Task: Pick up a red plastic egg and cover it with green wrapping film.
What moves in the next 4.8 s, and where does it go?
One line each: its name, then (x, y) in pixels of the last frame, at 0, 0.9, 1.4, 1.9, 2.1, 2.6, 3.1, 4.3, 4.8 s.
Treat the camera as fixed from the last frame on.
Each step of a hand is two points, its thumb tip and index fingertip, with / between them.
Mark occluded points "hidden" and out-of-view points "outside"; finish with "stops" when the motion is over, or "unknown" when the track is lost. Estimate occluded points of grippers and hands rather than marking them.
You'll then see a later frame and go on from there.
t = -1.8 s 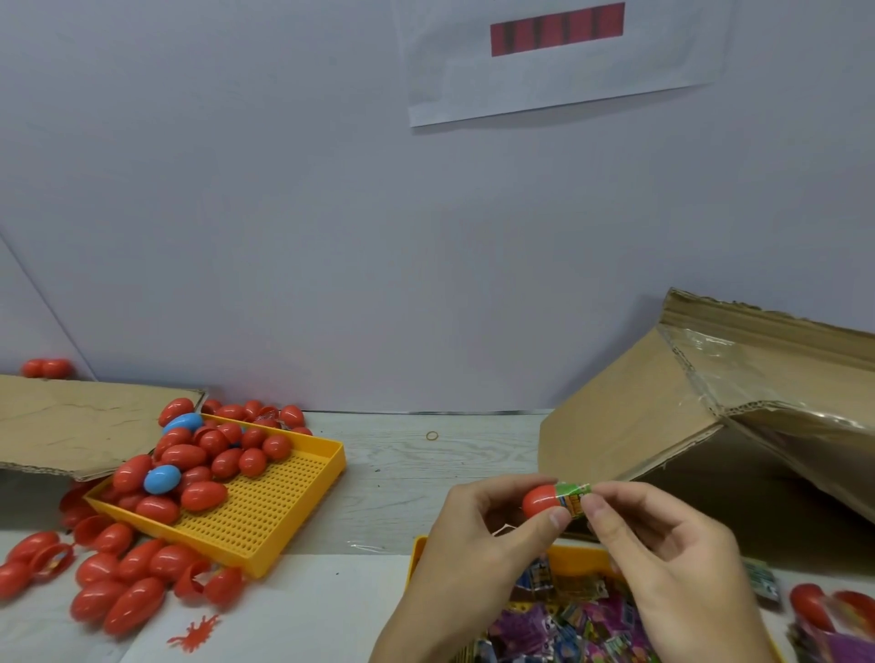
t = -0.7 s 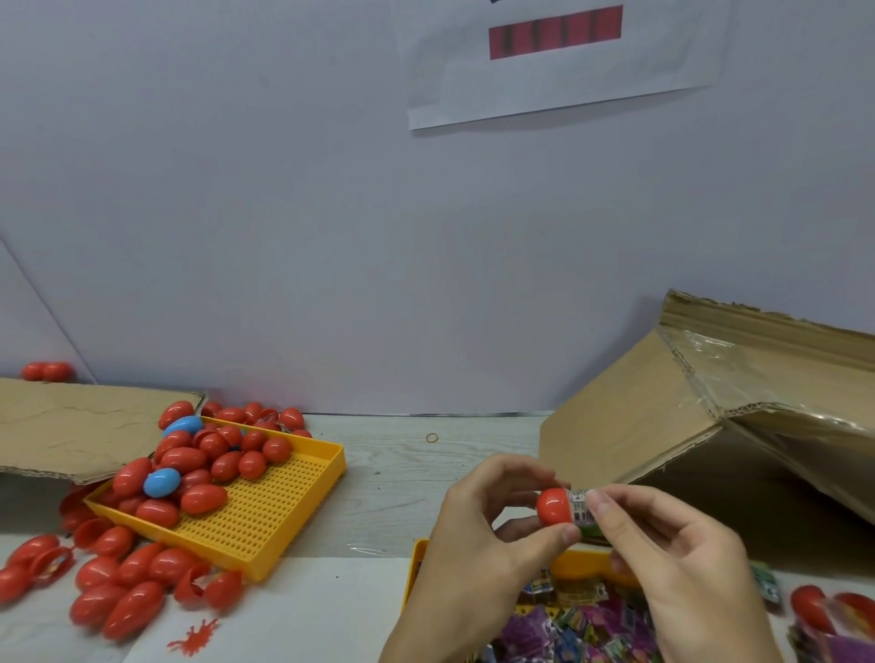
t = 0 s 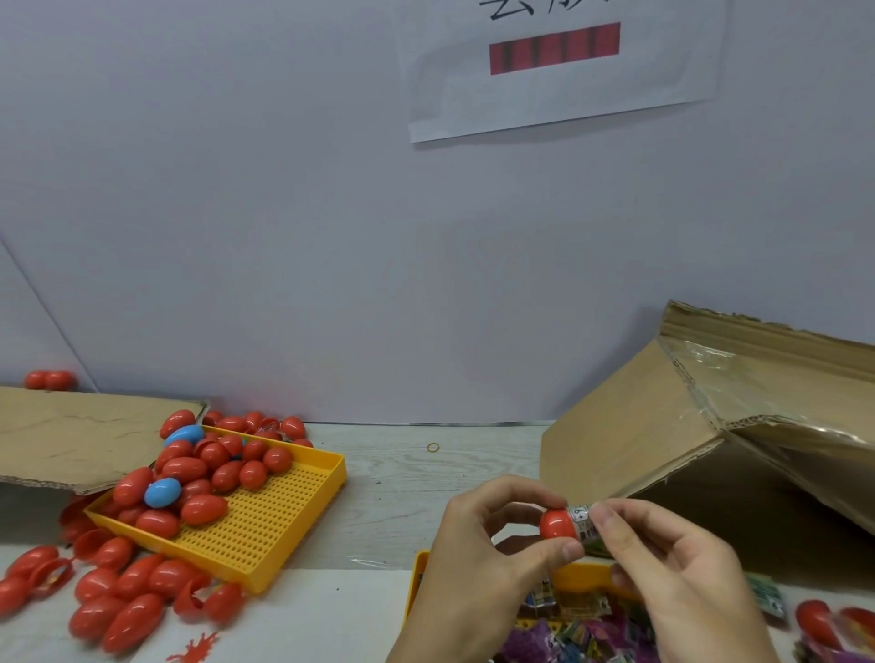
green wrapping film sleeve: (584, 524) (581, 526) (578, 527) (579, 521) (583, 518) (576, 521) (576, 506) (578, 503) (561, 510)
left hand: (592, 547)/(573, 505) (589, 559)/(573, 506) (587, 559)/(574, 509) (587, 556)/(577, 508) (585, 555)/(571, 507) (578, 550)/(572, 499) (585, 537)/(578, 498) (594, 527)/(567, 504) (582, 527)/(585, 513)
right hand: (584, 524)/(578, 525) (588, 522)/(574, 499) (586, 529)/(566, 500) (588, 535)/(570, 506) (592, 534)/(571, 519) (577, 532)/(567, 513) (567, 536)/(569, 506) (551, 576)/(568, 507) (554, 593)/(555, 520)

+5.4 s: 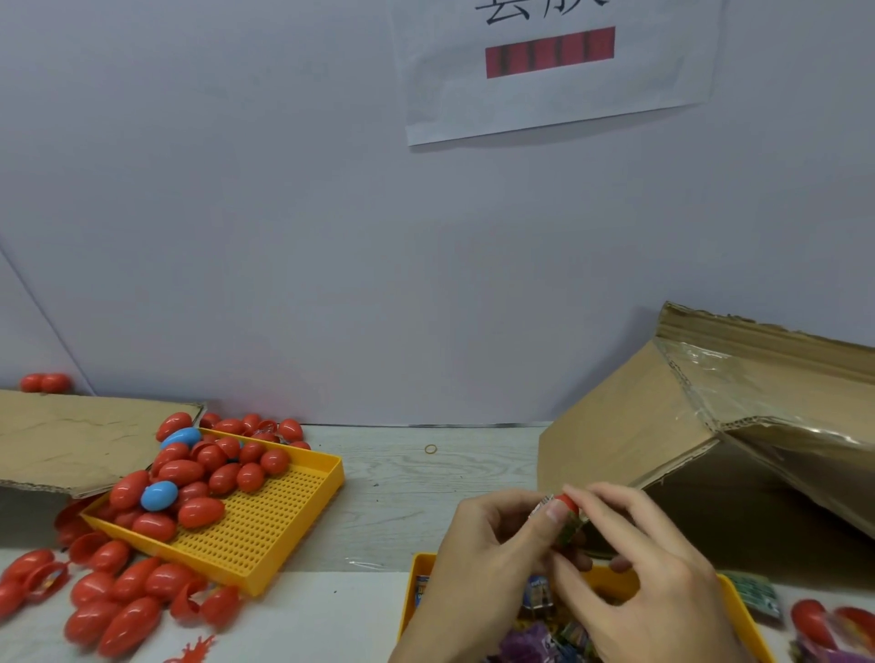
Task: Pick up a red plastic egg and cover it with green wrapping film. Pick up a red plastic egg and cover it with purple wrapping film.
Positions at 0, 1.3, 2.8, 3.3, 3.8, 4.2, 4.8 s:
red plastic egg: (565, 517) (571, 519) (519, 461) (724, 349) outside hidden hidden
green wrapping film sleeve: (563, 521) (572, 516) (522, 455) (722, 343) outside hidden hidden
left hand: (571, 499)/(589, 504) (563, 505)/(577, 525) (521, 453)/(513, 449) (752, 354)/(695, 343) (607, 375)/(594, 357) (280, 495)/(278, 475) (264, 485)/(249, 463)
right hand: (542, 588)/(542, 511) (546, 565)/(550, 487) (562, 532)/(558, 479) unknown

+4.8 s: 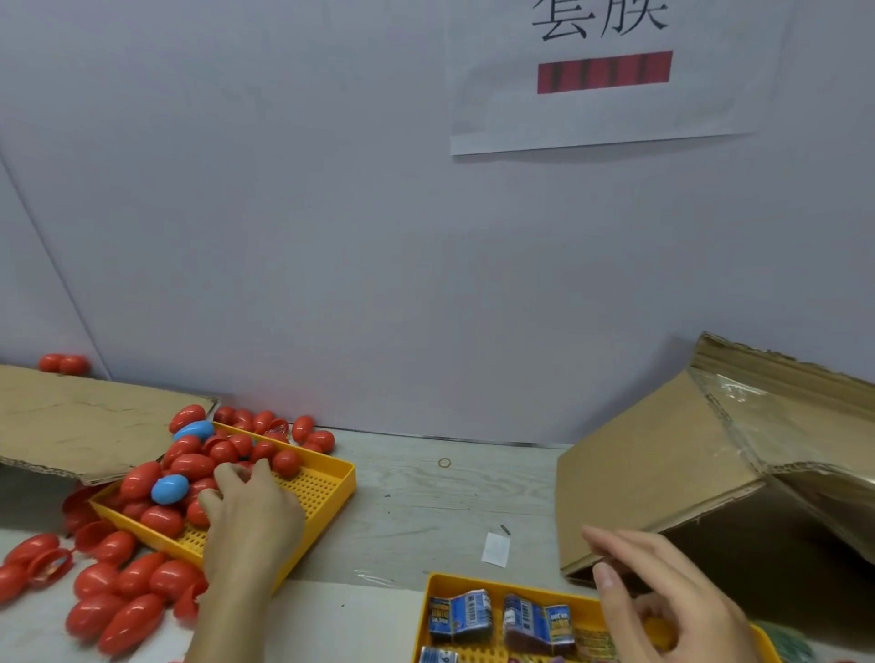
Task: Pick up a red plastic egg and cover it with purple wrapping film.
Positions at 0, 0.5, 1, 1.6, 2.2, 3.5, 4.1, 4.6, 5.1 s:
red plastic egg: hidden hidden (468, 410) (489, 510) (462, 511) (463, 504) (512, 526) (533, 540) (534, 532)
purple wrapping film sleeve: hidden hidden hidden hidden outside outside (600, 563) (601, 556) (596, 562)
left hand: (277, 487)/(262, 462) (270, 492)/(258, 470) (486, 392)/(499, 386) (509, 479)/(499, 493) (495, 471)/(500, 502) (493, 476)/(497, 491) (562, 518)/(549, 525) (616, 571)/(572, 541) (605, 555)/(570, 531)
right hand: (573, 582)/(559, 548) (571, 580)/(557, 544) (528, 637)/(501, 591) (555, 600)/(533, 569) outside/(501, 649) outside (613, 585)/(606, 542) (603, 572)/(608, 561) (595, 583)/(610, 556)

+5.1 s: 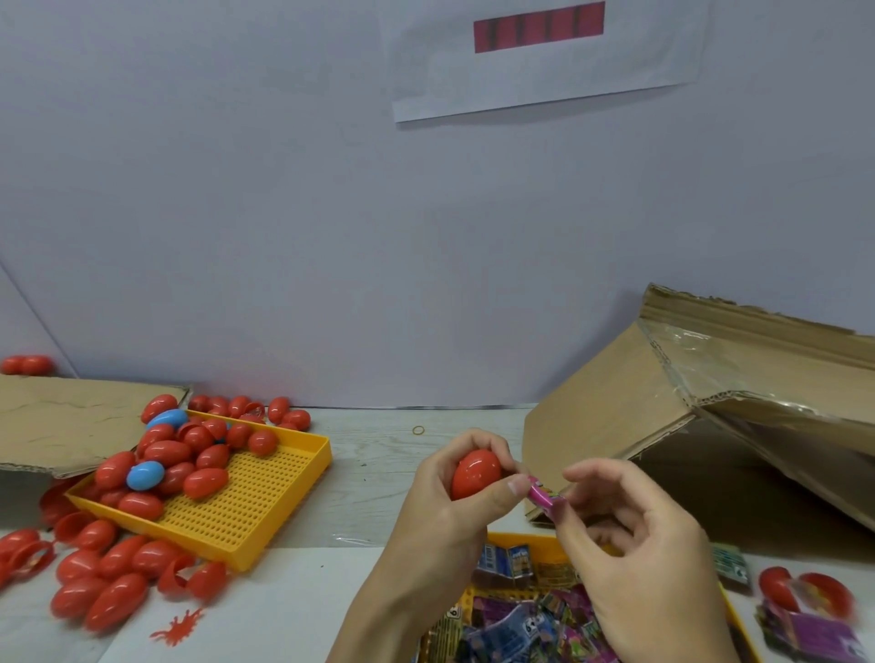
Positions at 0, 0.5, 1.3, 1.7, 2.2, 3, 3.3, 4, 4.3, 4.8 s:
red plastic egg: (476, 474) (474, 471) (492, 491) (496, 479) (494, 479) (495, 483) (499, 486) (488, 465) (488, 470) (504, 468)
purple wrapping film sleeve: (541, 499) (538, 503) (552, 513) (544, 511) (532, 524) (537, 518) (542, 528) (559, 493) (561, 492) (565, 476)
left hand: (545, 491)/(516, 473) (536, 490)/(513, 471) (552, 515)/(530, 495) (541, 511)/(531, 476) (536, 506)/(533, 475) (537, 512)/(534, 487) (534, 513)/(535, 488) (506, 455)/(493, 441) (491, 436)/(496, 454) (511, 447)/(511, 464)
right hand: (547, 520)/(554, 493) (536, 523)/(554, 474) (550, 516)/(540, 457) (559, 537)/(547, 463) (544, 517)/(523, 534) (551, 515)/(531, 526) (548, 521)/(521, 529) (565, 483)/(556, 492) (579, 484)/(561, 470) (581, 485)/(570, 468)

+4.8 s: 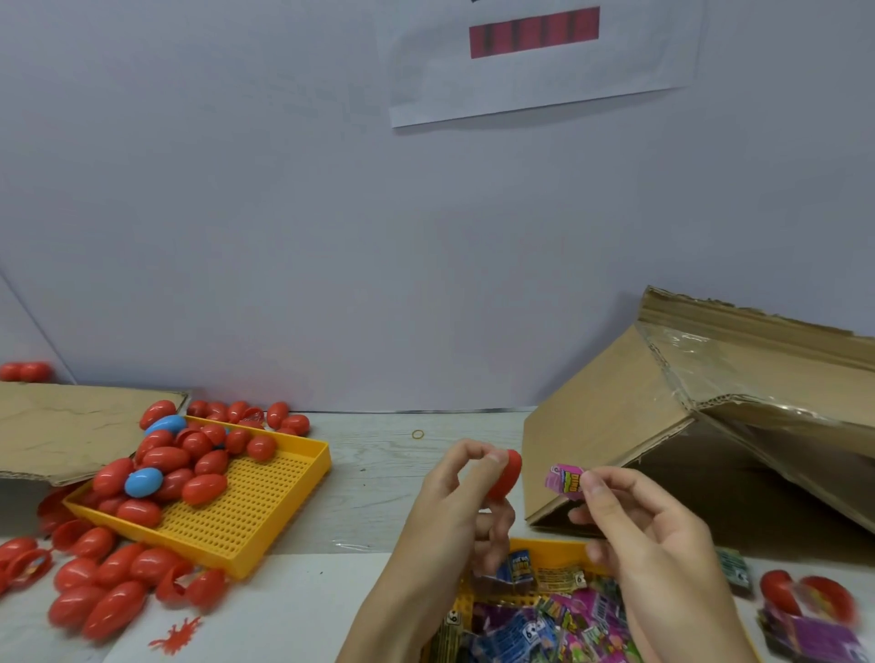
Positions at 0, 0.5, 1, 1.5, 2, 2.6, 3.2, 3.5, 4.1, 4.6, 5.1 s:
red plastic egg: (503, 473) (526, 496) (529, 485) (532, 493) (542, 510) (533, 492) (555, 491) (554, 491) (550, 504) (555, 508) (547, 499)
purple wrapping film sleeve: (565, 480) (549, 489) (552, 480) (551, 492) (569, 509) (551, 484) (577, 482) (577, 482) (570, 489) (572, 493) (562, 487)
left hand: (510, 451)/(510, 468) (543, 465)/(529, 483) (555, 499)/(538, 472) (553, 498)/(555, 474) (582, 531)/(559, 493) (569, 503)/(557, 479) (591, 501)/(579, 474) (585, 495)/(574, 464) (583, 496)/(568, 485) (585, 515)/(567, 494) (576, 493)/(569, 485)
right hand: (580, 489)/(569, 472) (563, 497)/(551, 480) (551, 514)/(553, 501) (557, 505)/(579, 468) (563, 511)/(583, 475) (552, 518)/(560, 484) (529, 541)/(568, 447) (532, 536)/(566, 473) (569, 500)/(588, 459) (572, 503)/(590, 467) (568, 519)/(575, 464)

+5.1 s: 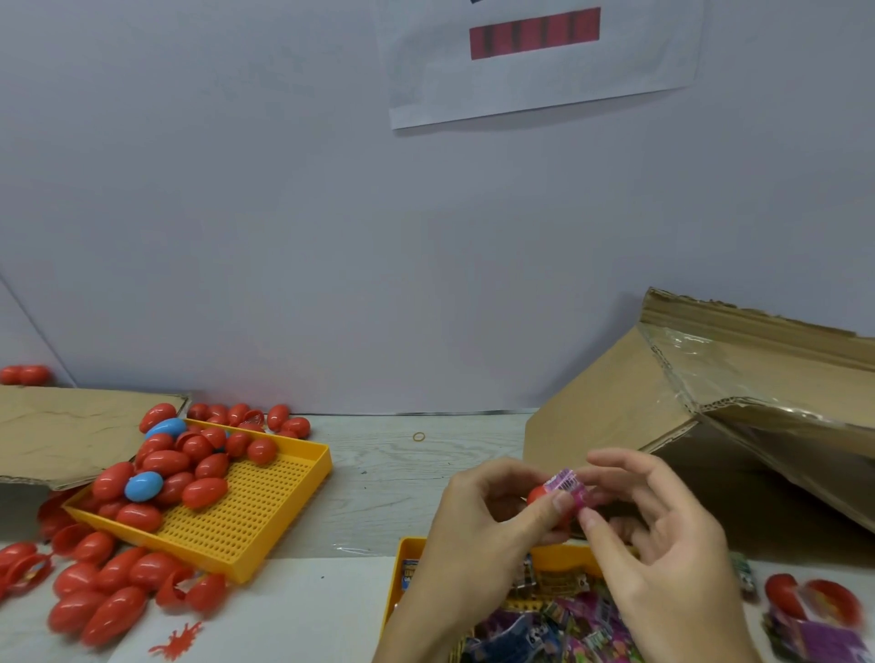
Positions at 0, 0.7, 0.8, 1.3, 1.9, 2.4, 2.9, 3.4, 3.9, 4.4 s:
red plastic egg: (550, 503) (550, 501) (547, 501) (562, 499) (554, 490) (559, 488) (548, 495) (507, 481) (489, 469) (461, 449)
purple wrapping film sleeve: (565, 491) (564, 487) (560, 487) (570, 492) (550, 482) (548, 485) (539, 489) (510, 472) (492, 459) (461, 440)
left hand: (579, 497)/(572, 489) (587, 493)/(570, 483) (585, 496)/(571, 482) (562, 470)/(571, 471) (575, 482)/(590, 487) (571, 477)/(590, 487) (563, 475)/(583, 496) (497, 439)/(537, 466) (492, 447)/(510, 455) (462, 443)/(490, 429)
right hand: (571, 523)/(578, 467) (531, 549)/(562, 472) (532, 548)/(559, 473) (526, 551)/(561, 470) (533, 553)/(556, 475) (533, 560)/(550, 481) (529, 572)/(537, 491) (515, 547)/(549, 453) (524, 546)/(559, 453) (529, 540)/(558, 456)

